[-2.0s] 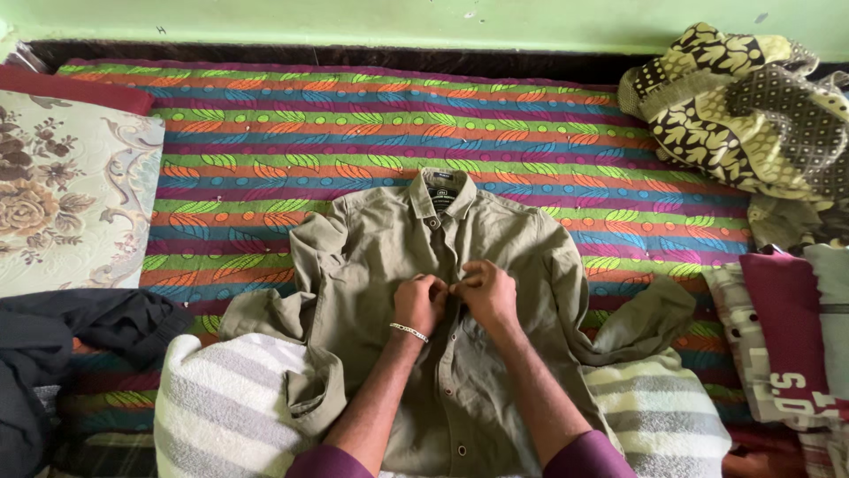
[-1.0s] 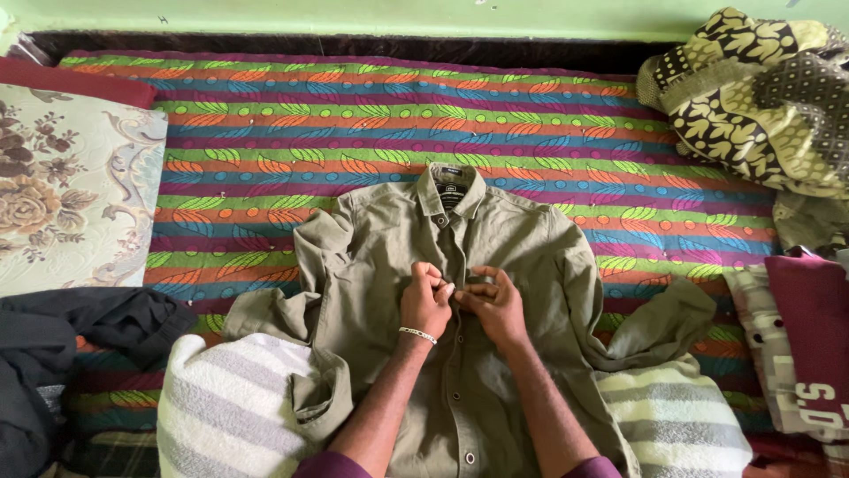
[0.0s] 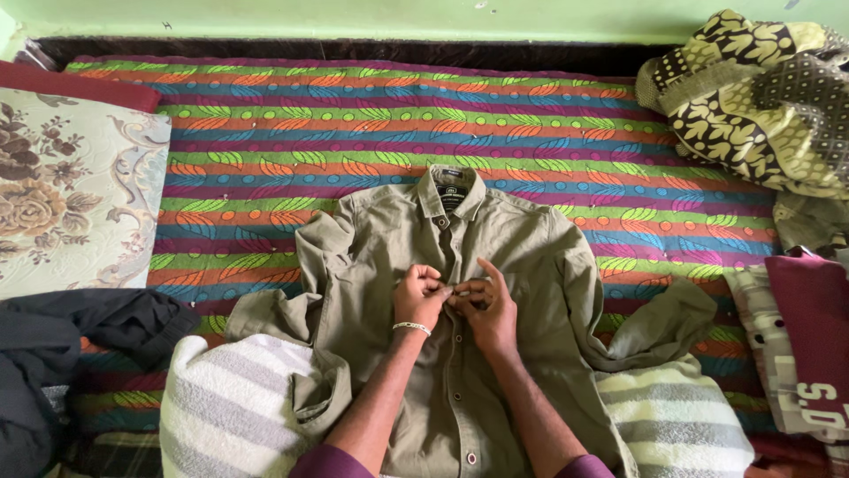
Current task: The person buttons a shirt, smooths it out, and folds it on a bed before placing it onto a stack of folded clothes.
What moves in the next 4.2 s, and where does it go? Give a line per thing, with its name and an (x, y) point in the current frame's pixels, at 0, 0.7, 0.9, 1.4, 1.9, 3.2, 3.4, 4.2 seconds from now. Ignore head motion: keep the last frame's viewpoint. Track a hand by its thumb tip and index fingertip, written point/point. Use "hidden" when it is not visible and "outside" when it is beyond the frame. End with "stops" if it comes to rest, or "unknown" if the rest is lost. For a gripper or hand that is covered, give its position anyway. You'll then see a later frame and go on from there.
olive green button-up shirt: (456, 331) (456, 330) (457, 330) (455, 330) (446, 320) (453, 308) stops
left hand: (451, 287)/(439, 277) (446, 288)/(431, 267) (445, 288)/(425, 266) (437, 282)/(426, 262) (419, 252)/(420, 248) (445, 242)/(444, 231) (444, 244)/(439, 224) (441, 249)/(441, 239)
right hand: (455, 301)/(479, 262) (458, 298)/(458, 291) (456, 300)/(456, 291) (454, 296)/(454, 285) (448, 244)/(453, 219) (455, 239)/(466, 214) (459, 244)/(474, 221) (455, 241)/(476, 234)

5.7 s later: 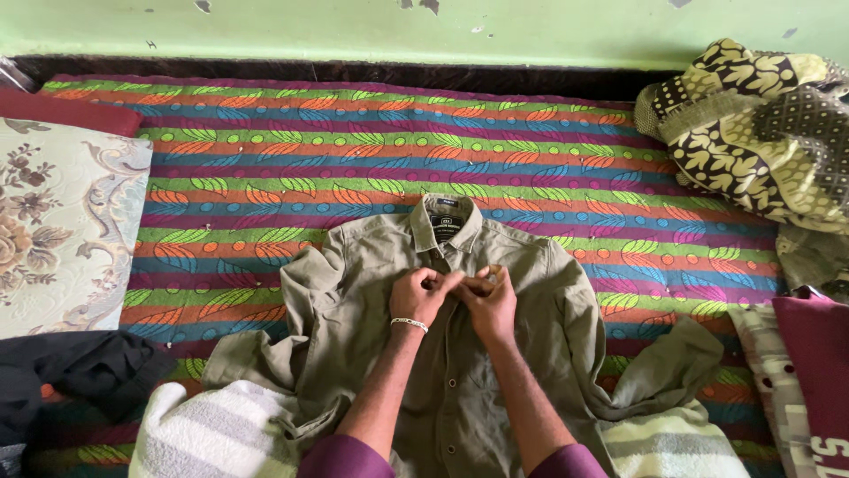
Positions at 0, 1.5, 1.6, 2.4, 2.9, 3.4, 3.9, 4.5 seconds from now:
olive green button-up shirt: (451, 352) (450, 352) (449, 354) (443, 348) (445, 346) (456, 395) (460, 455) (456, 459)
left hand: (451, 273)/(438, 278) (439, 279)/(434, 279) (437, 282)/(434, 279) (415, 253)/(434, 238) (446, 261)/(445, 247) (441, 321)/(442, 314) (442, 394)/(435, 389) (445, 397)/(434, 394)
right hand: (456, 285)/(480, 276) (457, 297)/(448, 279) (456, 295)/(450, 275) (452, 234)/(486, 237) (460, 235)/(483, 246) (485, 335)/(509, 288) (462, 425)/(489, 369) (459, 406)/(480, 377)

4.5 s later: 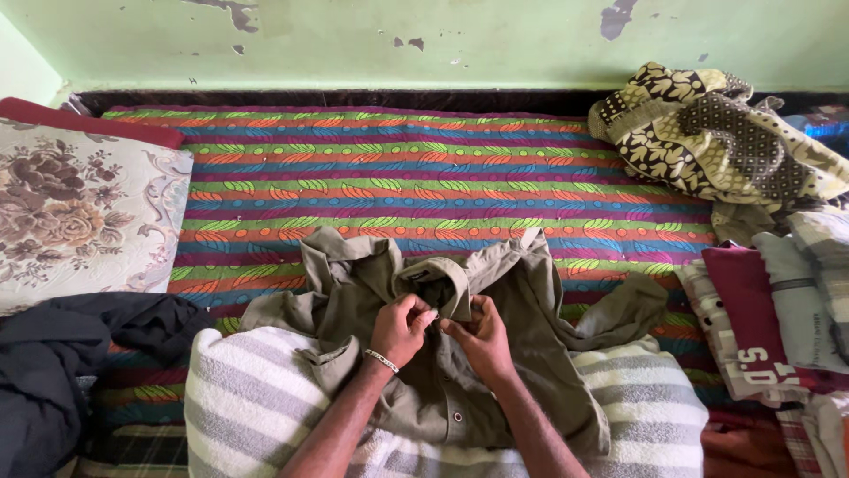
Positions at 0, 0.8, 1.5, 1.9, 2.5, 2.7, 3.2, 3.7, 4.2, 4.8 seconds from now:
olive green button-up shirt: (444, 358) (435, 353) (437, 352) (434, 352) (433, 354) (434, 355) (437, 354) (437, 352) (438, 345) (449, 295)
left hand: (433, 311)/(425, 312) (424, 311)/(424, 309) (426, 314)/(425, 317) (425, 313)/(419, 311) (432, 318)/(424, 314) (435, 320)/(425, 316) (431, 310)/(426, 306) (427, 289)/(420, 282) (374, 268)/(394, 257) (352, 151)/(339, 149)
right hand: (445, 322)/(462, 303) (435, 325)/(435, 312) (436, 317)/(436, 300) (440, 319)/(440, 304) (453, 320)/(448, 308) (451, 318)/(447, 309) (444, 320)/(446, 308) (464, 298)/(470, 277) (491, 271)/(474, 247) (538, 252)/(540, 236)

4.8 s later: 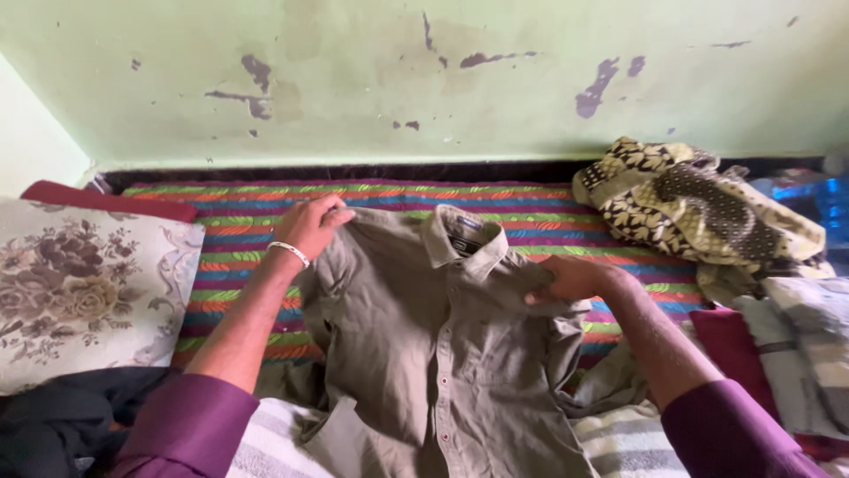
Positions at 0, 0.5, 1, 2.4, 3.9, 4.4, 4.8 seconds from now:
olive green button-up shirt: (444, 352) (459, 325) (465, 169) (455, 322) (479, 309) (451, 247) (431, 266)
left hand: (351, 215)/(339, 213) (324, 177)/(317, 162) outside/(240, 4) (411, 183)/(430, 185) (242, 217)/(259, 148) (330, 108)/(310, 57) (369, 285)/(338, 260)
right hand: (529, 307)/(531, 290) (566, 222)/(573, 211) (672, 32)/(643, 7) (513, 193)/(478, 176) (729, 200)/(687, 186) (569, 113)/(586, 74) (496, 285)/(511, 244)

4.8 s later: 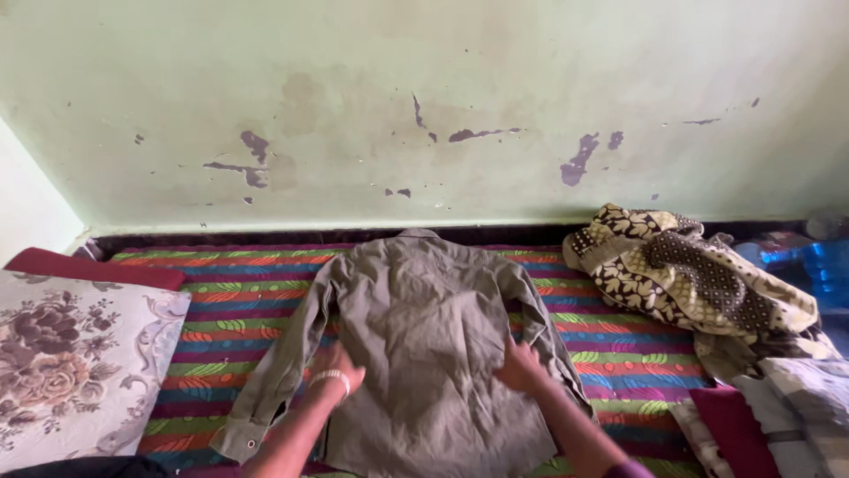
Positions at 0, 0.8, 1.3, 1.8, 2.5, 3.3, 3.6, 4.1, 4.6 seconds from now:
olive green button-up shirt: (427, 352) (425, 357) (413, 371) (425, 368) (394, 392) (431, 378) (448, 387) (454, 381) (455, 383)
left hand: (363, 371)/(334, 343) (342, 440)/(321, 443) (275, 394)/(250, 391) (230, 377)/(210, 377) (319, 245)/(343, 249) (359, 438)/(359, 387) (398, 449)/(404, 408) (431, 469)/(422, 433) (410, 463)/(408, 433)
right hand: (492, 374)/(507, 330) (517, 432)/(523, 433) (486, 413)/(486, 394) (364, 475)/(360, 439) (339, 270)/(340, 261) (493, 175)/(483, 179) (551, 171)/(537, 173) (617, 222)/(605, 221) (575, 263)/(565, 267)

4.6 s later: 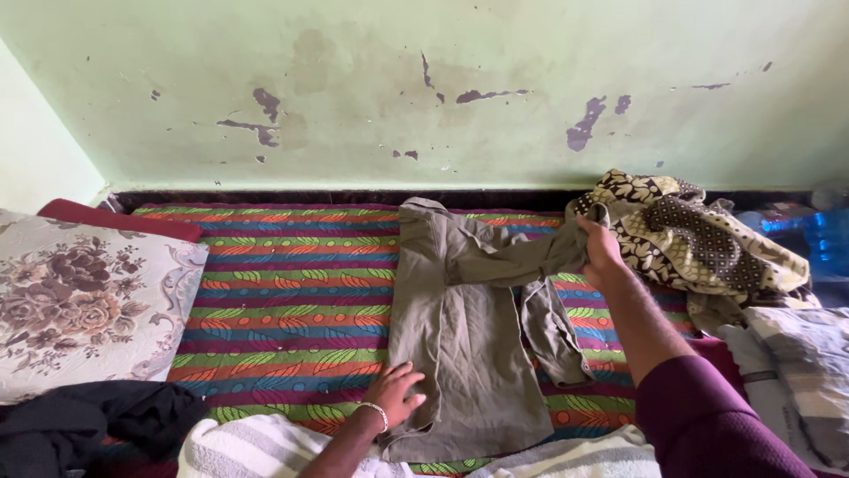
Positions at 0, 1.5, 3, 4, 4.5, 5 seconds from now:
left hand: (423, 398)/(420, 374) (419, 369)/(405, 357) (423, 291)/(410, 254) (426, 281)/(409, 263) (440, 317)/(425, 294) (446, 369)/(427, 331)
right hand: (579, 218)/(570, 223) (435, 343)/(437, 347) (426, 267)/(423, 248) (417, 262)/(423, 236) (416, 276)/(419, 255) (440, 352)/(444, 334)

